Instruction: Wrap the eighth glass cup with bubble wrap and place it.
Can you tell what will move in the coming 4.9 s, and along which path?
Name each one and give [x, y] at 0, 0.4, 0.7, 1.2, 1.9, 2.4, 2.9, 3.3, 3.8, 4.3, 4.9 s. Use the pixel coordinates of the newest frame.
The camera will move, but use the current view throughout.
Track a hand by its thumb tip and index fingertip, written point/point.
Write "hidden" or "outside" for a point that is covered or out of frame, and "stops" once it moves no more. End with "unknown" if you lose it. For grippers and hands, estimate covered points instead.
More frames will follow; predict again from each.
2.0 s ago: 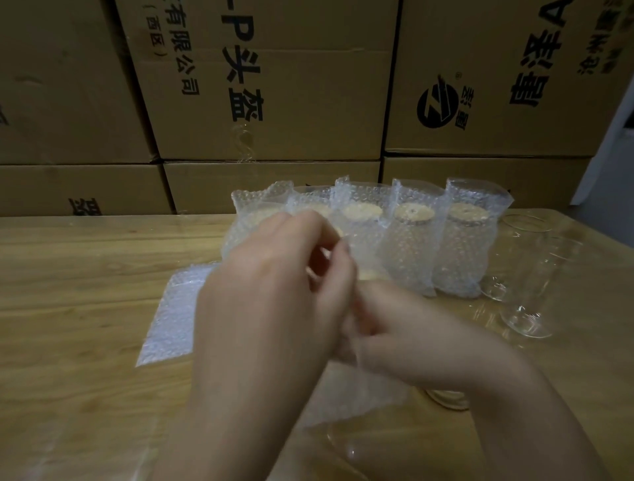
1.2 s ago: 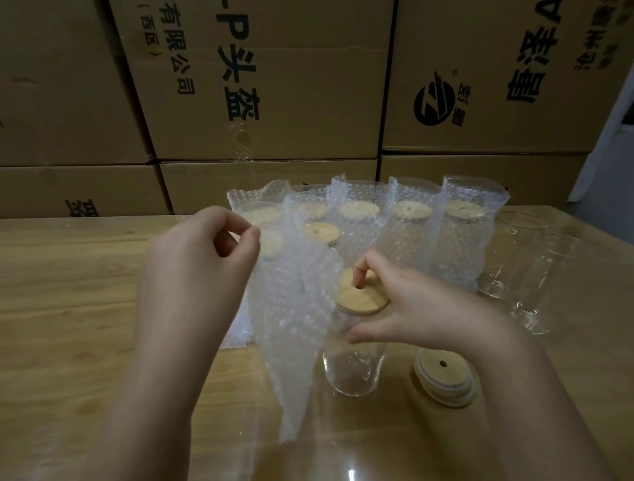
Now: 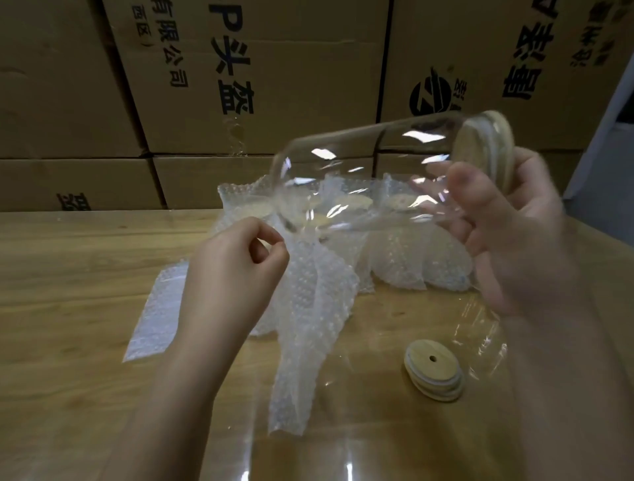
glass cup with wooden lid: [391, 174] [368, 238] [351, 252] [343, 283] [322, 320] [310, 329] [314, 321] [319, 325] [323, 335] [318, 320] [324, 324]
bubble wrap bag: [307, 317] [301, 325] [313, 326] [338, 322] [324, 337] [313, 334] [315, 323] [317, 321] [321, 331] [318, 316] [319, 316]
left hand: [277, 242]/[284, 251] [261, 239]/[266, 245] [283, 240]/[286, 247] [302, 234]/[308, 241] [276, 249]/[279, 259] [280, 252]/[293, 239] [254, 241]/[260, 246] [266, 251]/[276, 246] [271, 285]/[273, 287] [257, 264]/[263, 267] [266, 274]/[265, 272]
right hand: [456, 171]/[467, 154] [406, 235]/[433, 183] [352, 259]/[393, 199] [318, 279]/[348, 205] [305, 312]/[305, 238] [305, 351]/[289, 290] [351, 277]/[363, 279] [364, 267]/[358, 256] [372, 268]/[369, 274] [382, 246]/[376, 254] [370, 273]/[371, 282]

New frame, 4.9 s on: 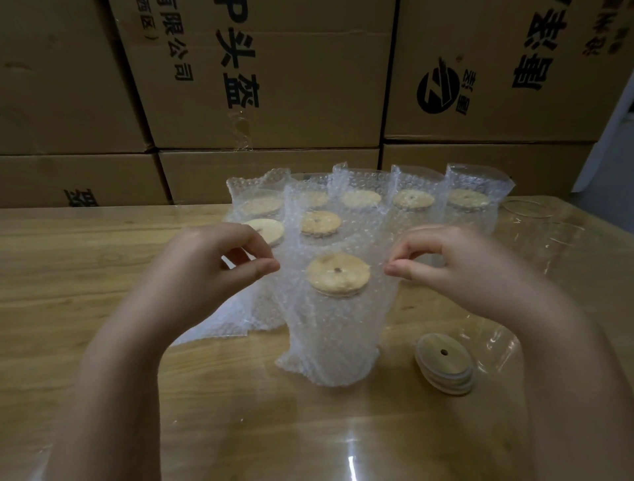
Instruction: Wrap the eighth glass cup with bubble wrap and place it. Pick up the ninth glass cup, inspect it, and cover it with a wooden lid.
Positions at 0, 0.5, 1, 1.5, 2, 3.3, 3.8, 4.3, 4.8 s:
glass cup with wooden lid: [337, 317] [338, 319] [335, 311] [456, 223] [391, 262] [373, 259] stops
bubble wrap bag: [332, 309] [338, 314] [333, 305] [460, 211] [391, 259] [377, 254] stops
clear glass cup: [553, 260] [553, 260] [553, 260] [553, 260] [553, 260] [553, 260] [553, 260] [553, 260] outside
left hand: [279, 268]/[277, 266] [331, 348]/[341, 257] [331, 312]/[339, 265] [202, 213]/[184, 188] [272, 268]/[246, 249] [268, 289]/[252, 259] [269, 291]/[245, 283] [331, 339]/[327, 352] [310, 347]/[313, 364]
right hand: [384, 267]/[384, 276] [394, 352]/[373, 229] [334, 329]/[316, 268] [444, 223]/[457, 194] [368, 251]/[416, 233] [364, 271]/[379, 254] [362, 271]/[378, 252] [466, 243]/[471, 218] [569, 247]/[557, 243]

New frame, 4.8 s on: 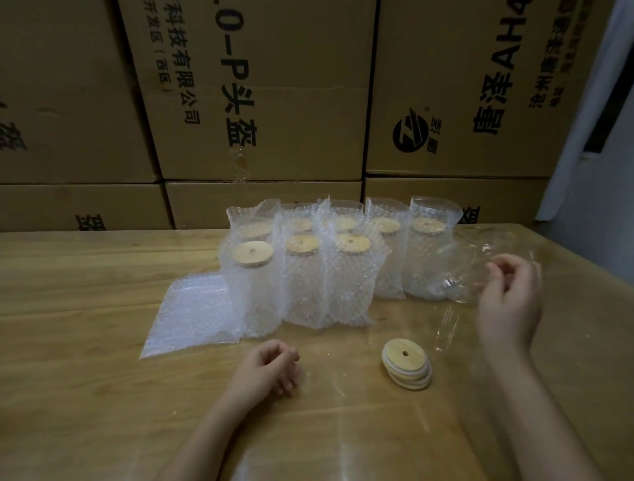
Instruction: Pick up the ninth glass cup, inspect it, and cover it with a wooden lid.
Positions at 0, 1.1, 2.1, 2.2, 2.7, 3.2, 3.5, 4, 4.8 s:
clear glass cup: [490, 273] [304, 332] [311, 350] [308, 350] [295, 333] [306, 344] [298, 338] [294, 332] [306, 349]
left hand: [293, 350]/[294, 364] [258, 323]/[270, 320] [271, 337]/[276, 324] [266, 337]/[277, 326] [249, 332]/[261, 317] [255, 332]/[271, 323] [246, 328]/[270, 323] [254, 333]/[248, 316] [271, 337]/[279, 315]
right hand: [492, 264]/[483, 261] [353, 330]/[333, 322] [350, 330]/[343, 300] [348, 329]/[338, 303] [332, 336]/[339, 307] [345, 332]/[325, 322] [343, 326]/[321, 321] [334, 339]/[340, 308] [345, 324]/[336, 321]

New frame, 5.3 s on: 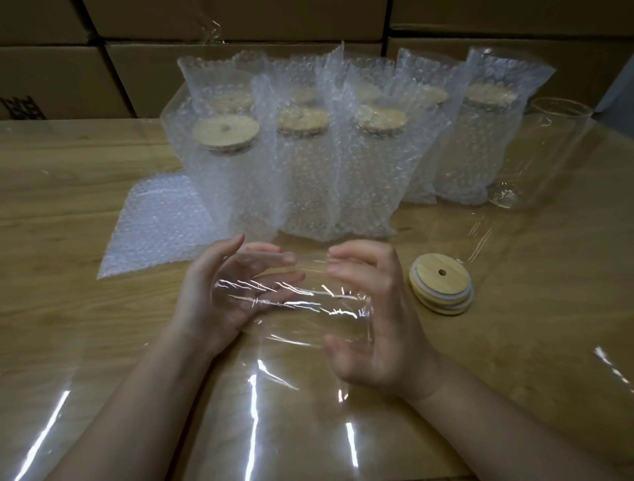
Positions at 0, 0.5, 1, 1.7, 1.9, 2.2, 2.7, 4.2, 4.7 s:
clear glass cup: [295, 300] [313, 274] [322, 288] [346, 251] [348, 259] [340, 258] [320, 280] [312, 256] [322, 254]
left hand: [248, 239]/[284, 253] [269, 264]/[273, 222] [276, 256]/[304, 256] [332, 287]/[316, 223] [347, 297]/[320, 221] [372, 326]/[393, 278] [325, 267]/[282, 204] [359, 309]/[259, 201] unknown
right hand: [321, 323]/[328, 258] [377, 249]/[356, 238] [372, 271]/[369, 224] [380, 237]/[348, 216] [382, 246]/[339, 225] [380, 250]/[327, 238] [331, 276]/[360, 214] [354, 249]/[309, 259] unknown

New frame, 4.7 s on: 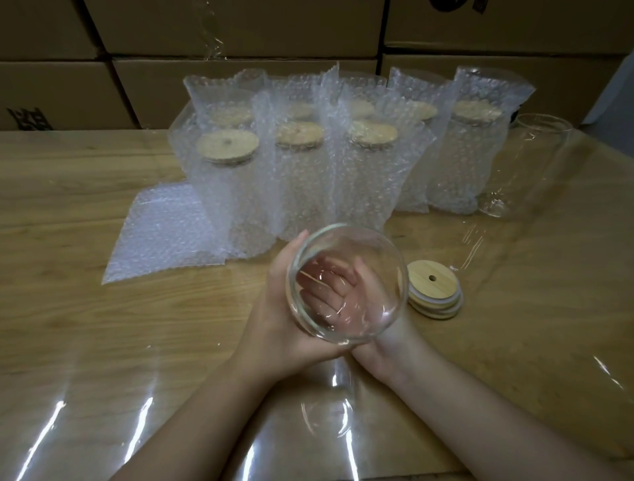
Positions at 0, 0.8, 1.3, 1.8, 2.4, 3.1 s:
clear glass cup: [318, 260] [331, 257] [325, 253] [320, 260] [322, 259] [331, 265]
round wooden lid: [433, 279] [422, 278] [432, 156] [322, 195] [325, 201] [327, 202]

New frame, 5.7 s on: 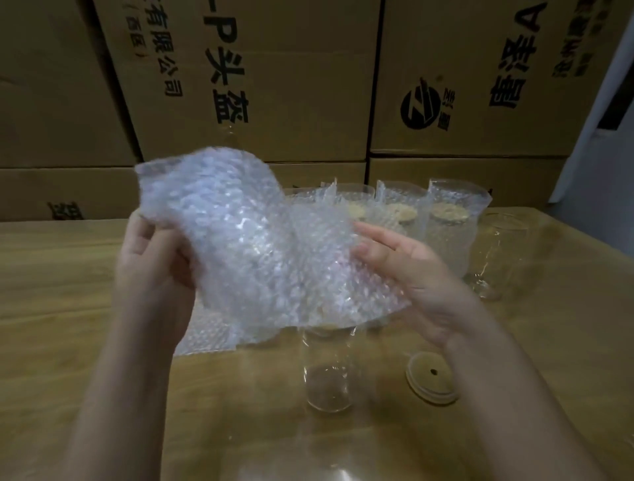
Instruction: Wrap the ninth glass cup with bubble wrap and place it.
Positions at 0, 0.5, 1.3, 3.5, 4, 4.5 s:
bubble wrap bag: [267, 243] [274, 219] [320, 363] hidden hidden [292, 341]
left hand: [207, 229]/[204, 207] [141, 253]/[151, 241] [301, 284]/[305, 293] unknown
right hand: [355, 253]/[345, 226] [384, 234]/[383, 228] [315, 284]/[313, 241] unknown

